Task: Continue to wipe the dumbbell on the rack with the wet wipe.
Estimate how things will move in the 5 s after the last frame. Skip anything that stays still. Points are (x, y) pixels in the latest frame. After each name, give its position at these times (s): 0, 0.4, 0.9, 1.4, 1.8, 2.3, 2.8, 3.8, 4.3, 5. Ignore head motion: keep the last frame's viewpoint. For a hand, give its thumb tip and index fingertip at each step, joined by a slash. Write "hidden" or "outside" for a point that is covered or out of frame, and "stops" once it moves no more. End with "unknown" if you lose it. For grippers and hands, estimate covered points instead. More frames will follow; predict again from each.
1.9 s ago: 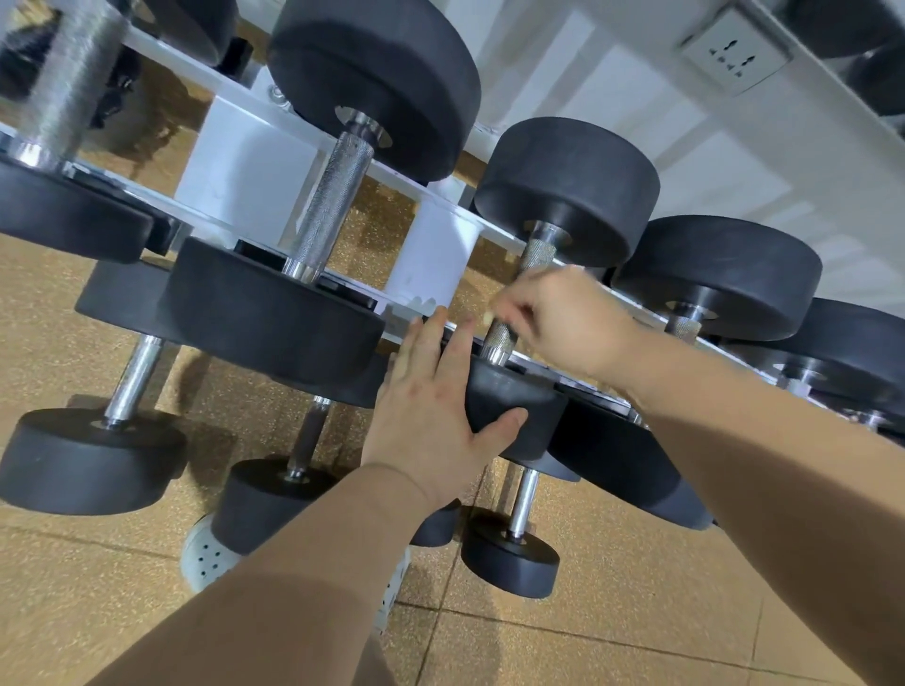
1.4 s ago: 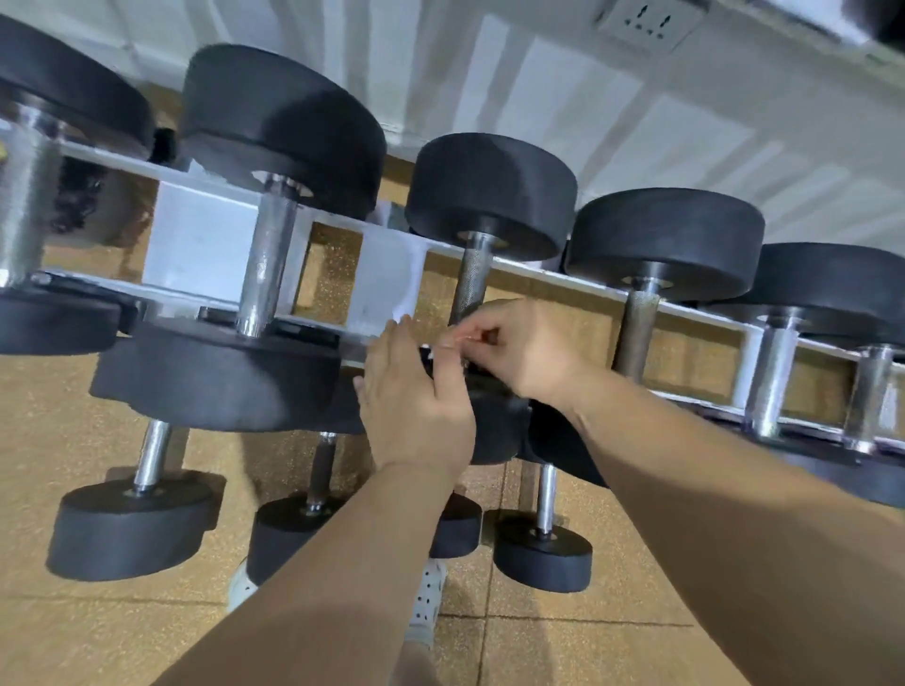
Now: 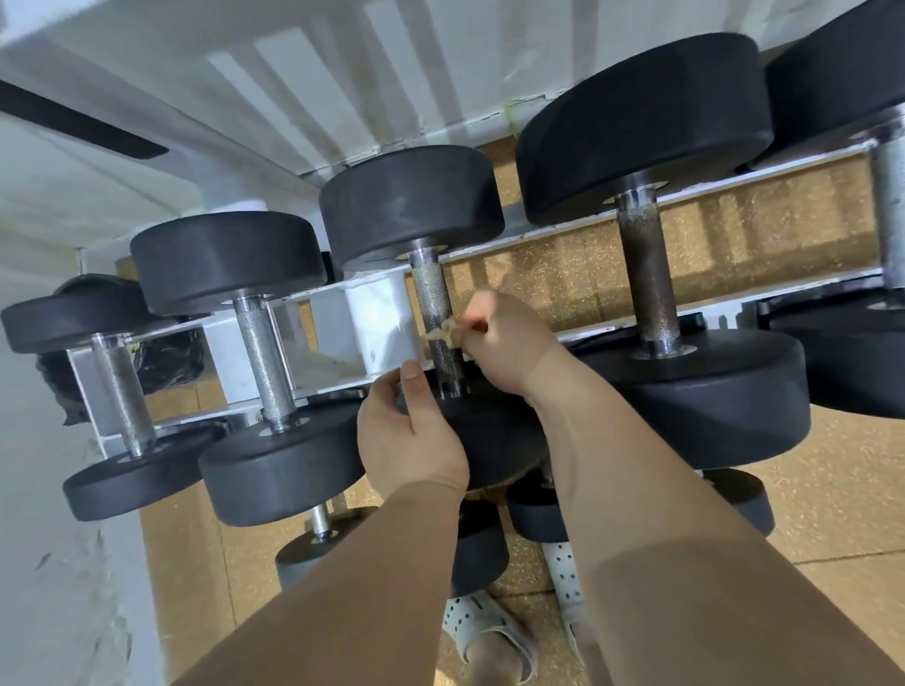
small crumpled stained wet wipe: (443, 334) (449, 300) (439, 338) (460, 372) (420, 297) (413, 294) (421, 347) (464, 358) (316, 379) (233, 331)
left hand: (399, 369)/(414, 372) (392, 372)/(411, 375) (390, 371)/(411, 379) (383, 370)/(416, 390) (384, 372)/(403, 372) (376, 372)/(398, 365) (363, 381)/(382, 365) (359, 383)/(383, 364) (206, 482)/(210, 454) (214, 417)/(208, 411)
right hand: (450, 325)/(462, 331) (459, 301)/(463, 319) (456, 321)/(459, 333) (468, 351)/(473, 353) (431, 280)/(432, 291) (422, 281)/(408, 286) (425, 330)/(430, 342) (478, 349)/(478, 358) (329, 372)/(332, 379) (246, 337)/(238, 332)

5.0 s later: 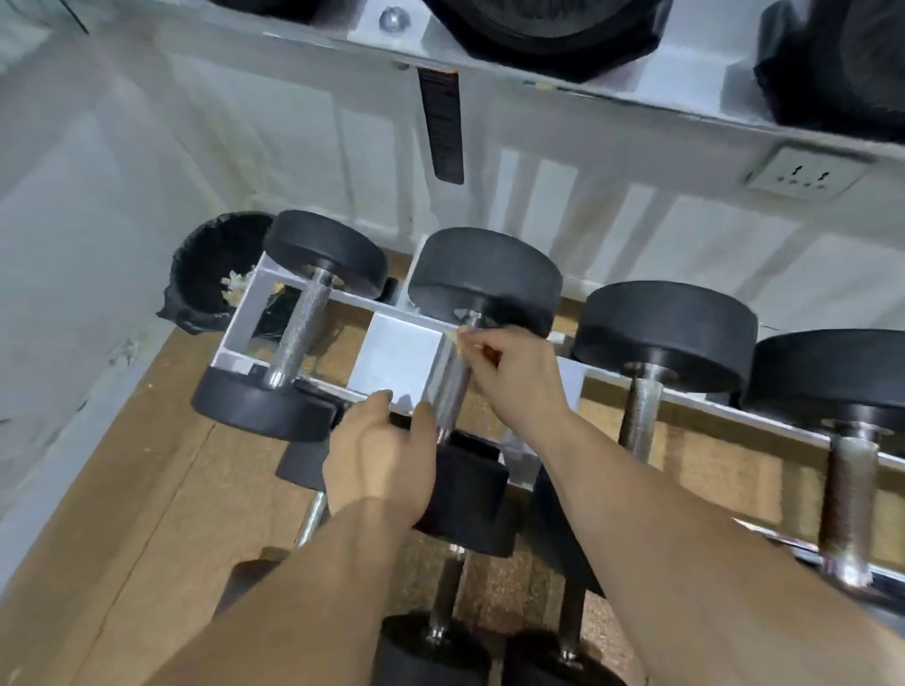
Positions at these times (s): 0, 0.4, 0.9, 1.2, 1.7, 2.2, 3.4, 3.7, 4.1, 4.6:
small crumpled stained wet wipe: (458, 335) (459, 345) (442, 368) (448, 342) (429, 388) (425, 407) (435, 406) (435, 376) (441, 356) (436, 391)
left hand: (415, 395)/(385, 386) (424, 398)/(396, 390) (409, 394)/(399, 400) (406, 389)/(404, 396) (412, 399)/(405, 399) (409, 399)/(404, 397) (404, 398)/(403, 395) (400, 401)/(401, 394) (398, 416)/(389, 400) (395, 420)/(382, 411)
right hand: (468, 346)/(459, 338) (458, 349)/(464, 343) (452, 370)/(445, 358) (457, 345)/(451, 337) (439, 384)/(433, 386) (437, 404)/(427, 396) (443, 402)/(430, 396) (447, 374)/(439, 365) (457, 353)/(452, 349) (437, 391)/(442, 389)

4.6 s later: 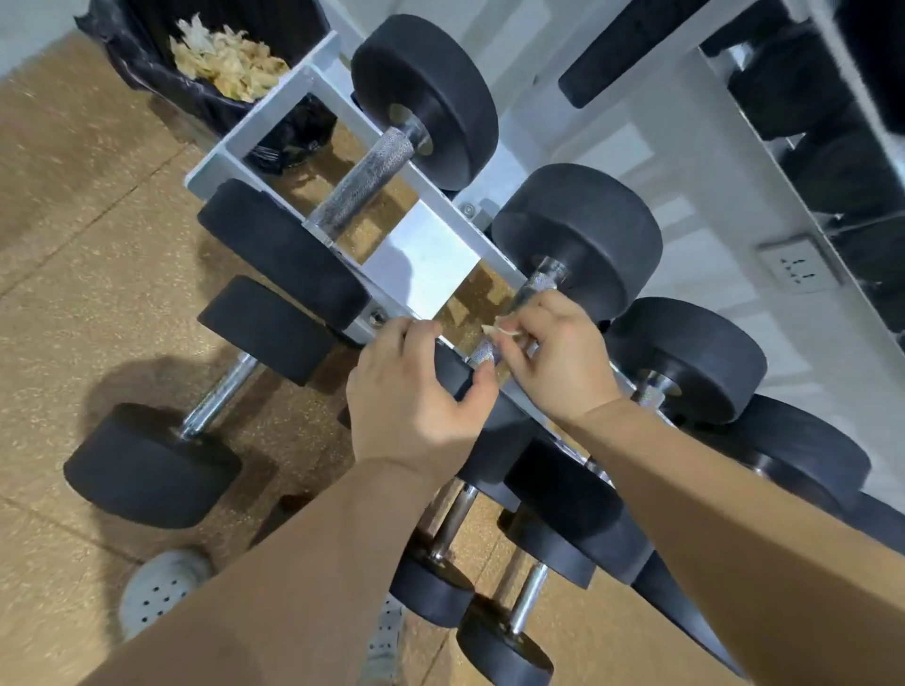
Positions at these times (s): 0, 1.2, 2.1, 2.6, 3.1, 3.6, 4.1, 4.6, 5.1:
small crumpled stained wet wipe: (498, 332) (491, 323) (487, 337) (503, 325) (526, 321) (541, 316) (517, 340) (495, 369) (490, 377)
left hand: (485, 360)/(441, 333) (483, 367)/(440, 342) (483, 366)/(439, 344) (489, 352)/(459, 317) (514, 348)/(474, 352) stops
right hand: (500, 334)/(503, 332) (507, 319)/(496, 320) (494, 337)/(480, 331) (513, 348)/(512, 339) (533, 333)/(530, 329) (542, 322)/(538, 321) (515, 343)/(520, 367) (498, 362)/(499, 365) (494, 372)/(499, 377)

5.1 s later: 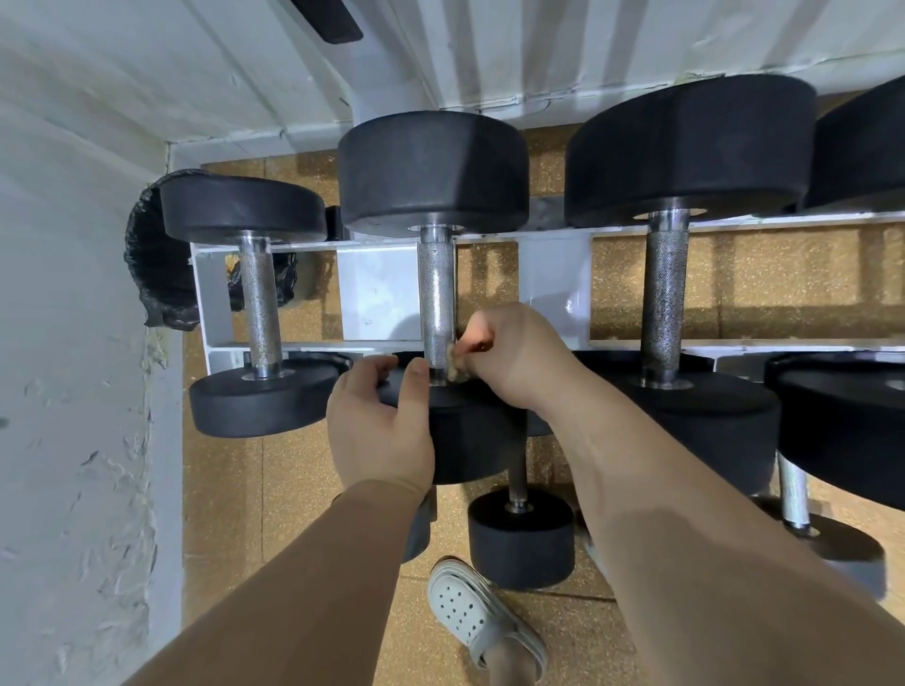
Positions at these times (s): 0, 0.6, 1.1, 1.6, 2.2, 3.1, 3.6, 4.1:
small crumpled stained wet wipe: (455, 368) (434, 287) (437, 249) (418, 287) (418, 307) (420, 280) (382, 302) (242, 312)
left hand: (409, 360)/(408, 364) (411, 357)/(409, 365) (405, 358)/(406, 363) (379, 357)/(403, 389) (372, 366)/(406, 382) (390, 365)/(404, 356) (299, 367)/(354, 320) (219, 334)/(233, 330)
right hand: (461, 358)/(460, 364) (446, 285)/(447, 302) (448, 237)/(440, 239) (440, 309)/(429, 302) (437, 308)/(425, 306) (432, 282)/(415, 270) (399, 306)/(385, 291) (252, 311)/(242, 300)

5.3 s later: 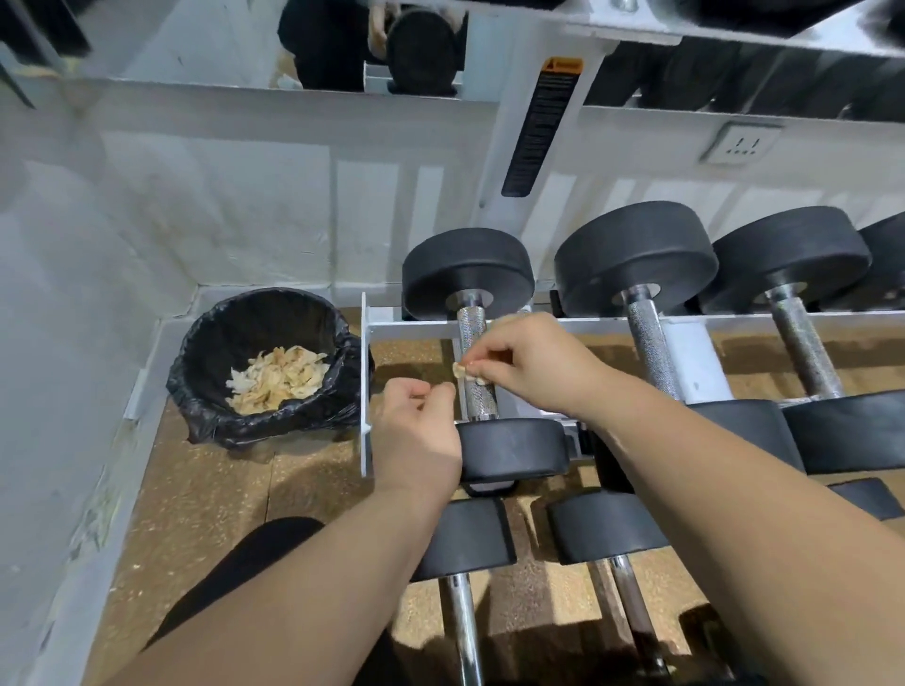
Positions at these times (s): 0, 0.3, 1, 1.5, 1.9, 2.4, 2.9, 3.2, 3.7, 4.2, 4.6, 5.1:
small crumpled stained wet wipe: (464, 372) (464, 376) (461, 332) (463, 317) (458, 335) (445, 316) (447, 325) (454, 376) (477, 349) (474, 317) (493, 353) (485, 322)
left hand: (445, 378)/(440, 391) (447, 381)/(440, 385) (447, 382)/(437, 377) (448, 389)/(435, 383) (421, 396)/(432, 406) (435, 399)/(426, 403) (428, 408)/(425, 399) (433, 411)/(429, 404) (435, 399)/(430, 392) (485, 388)/(458, 382) (470, 401)/(458, 379) (462, 402)/(457, 382)
right hand: (469, 365)/(467, 364) (475, 373)/(467, 371) (470, 331)/(463, 325) (466, 315)/(464, 311) (467, 333)/(457, 330) (448, 312)/(446, 311) (450, 322)/(450, 324) (462, 367)/(460, 371) (487, 345)/(486, 351) (483, 313)/(483, 313) (496, 351)/(493, 354) (483, 320)/(488, 315)

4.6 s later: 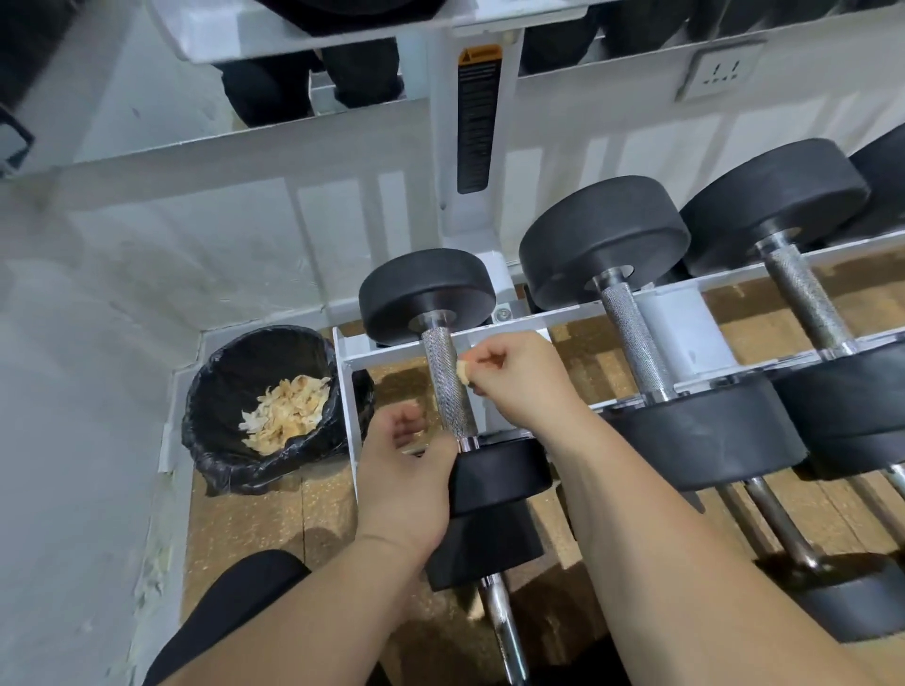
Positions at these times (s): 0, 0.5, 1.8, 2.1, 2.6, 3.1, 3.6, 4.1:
small crumpled stained wet wipe: (464, 372) (450, 344) (452, 384) (455, 396) (435, 352) (430, 396) (440, 384) (433, 402)
left hand: (444, 430)/(429, 410) (436, 433)/(428, 413) (423, 436)/(439, 427) (431, 430)/(438, 422) (451, 431)/(431, 413) (441, 428)/(415, 408) (438, 428)/(417, 414) (419, 439)/(412, 434)
right hand: (468, 369)/(464, 374) (447, 341)/(451, 337) (448, 376)/(461, 385) (450, 393)/(465, 396) (442, 366)/(437, 346) (438, 396)/(431, 394) (434, 398)/(442, 374) (436, 399)/(438, 395)

